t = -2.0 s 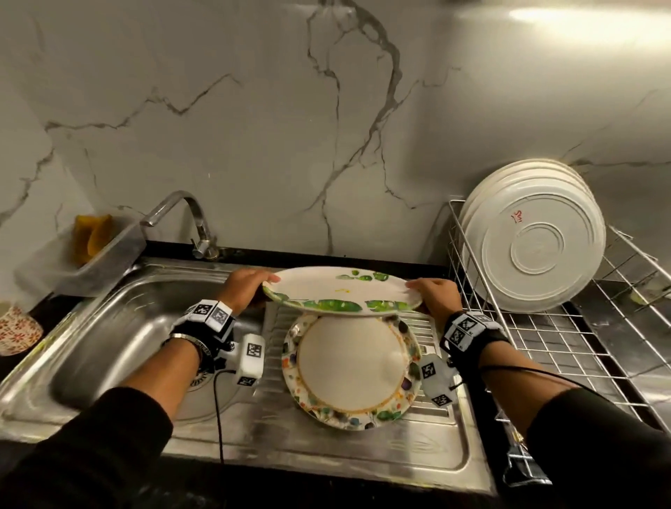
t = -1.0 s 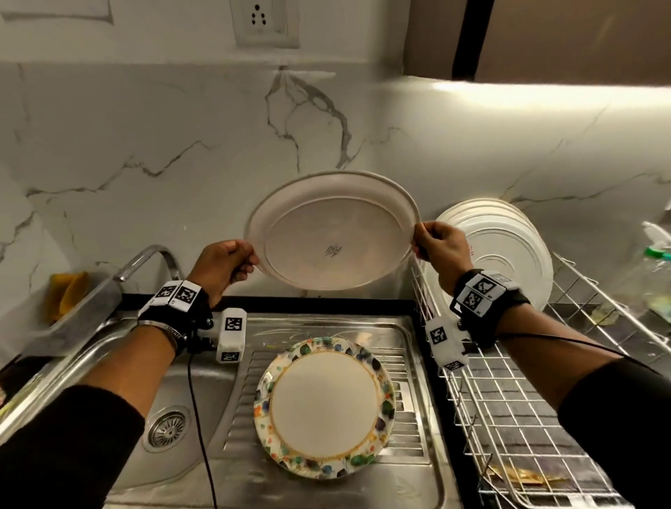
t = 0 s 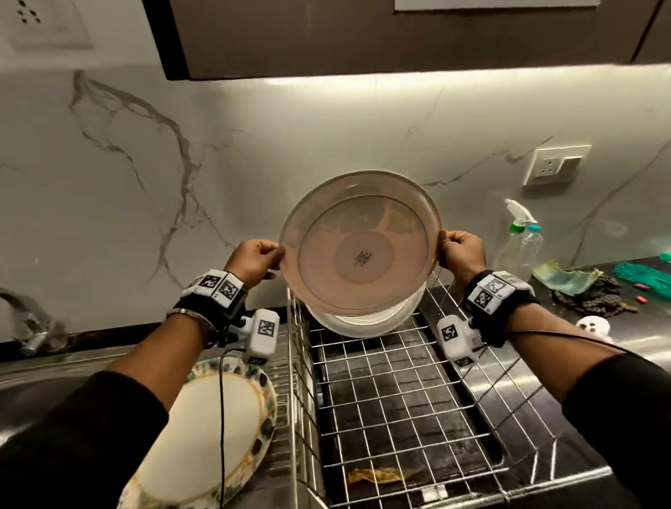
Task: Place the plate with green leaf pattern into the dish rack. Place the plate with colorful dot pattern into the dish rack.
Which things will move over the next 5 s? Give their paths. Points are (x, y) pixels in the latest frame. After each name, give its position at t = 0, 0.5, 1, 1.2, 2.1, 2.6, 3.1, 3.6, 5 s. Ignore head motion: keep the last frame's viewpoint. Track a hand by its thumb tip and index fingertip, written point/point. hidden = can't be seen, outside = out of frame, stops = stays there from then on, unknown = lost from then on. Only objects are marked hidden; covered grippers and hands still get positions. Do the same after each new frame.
white plate with green leaf pattern: (361, 244) (369, 273) (367, 281) (368, 284) (367, 286) (364, 287) (366, 286) (345, 291) (345, 291)
plate with colorful dotted rim: (199, 438) (199, 438) (199, 438) (199, 438) (199, 438) (199, 438) (199, 438) (199, 438) (208, 411)
left hand: (282, 248)/(288, 253) (301, 270)/(304, 279) (297, 278)/(298, 286) (296, 282)/(293, 286) (300, 282)/(297, 278) (300, 282)/(297, 278) (298, 266)/(287, 257) (192, 288)/(182, 280) (119, 432)/(116, 432)
right hand: (437, 232)/(435, 242) (440, 251)/(433, 264) (431, 273)/(429, 275) (431, 278)/(428, 276) (429, 279)/(425, 286) (419, 279)/(422, 280) (412, 257)/(418, 255) (324, 248)/(330, 251) (263, 404)/(269, 409)

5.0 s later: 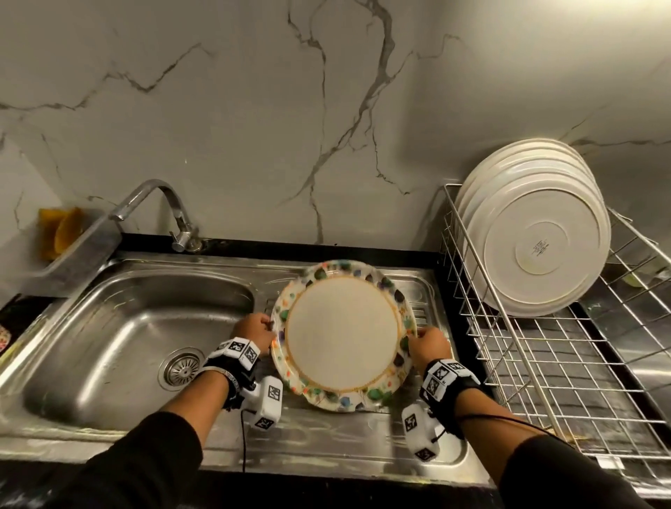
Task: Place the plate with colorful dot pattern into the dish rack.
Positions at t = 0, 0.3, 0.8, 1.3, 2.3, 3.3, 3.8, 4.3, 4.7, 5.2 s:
plate with colorful dotted rim: (343, 335) (330, 253) (330, 269) (331, 278) (446, 145) (535, 239) (517, 254) (510, 261) (511, 263) (504, 264)
left hand: (277, 336)/(275, 336) (256, 270)/(249, 261) (254, 273)/(249, 266) (251, 279)/(261, 276) (343, 159)/(349, 171) (498, 227)/(496, 233) (484, 240)/(484, 244) (485, 243)/(472, 243) (486, 243)/(471, 234) (483, 243)/(461, 236)
right hand: (409, 341)/(411, 346) (407, 270)/(408, 272) (408, 263)/(406, 271) (410, 258)/(408, 255) (596, 160)/(588, 166) outside/(670, 256) (638, 267)/(625, 273) (630, 265)/(609, 272) (622, 263)/(613, 271) (612, 254)/(601, 266)

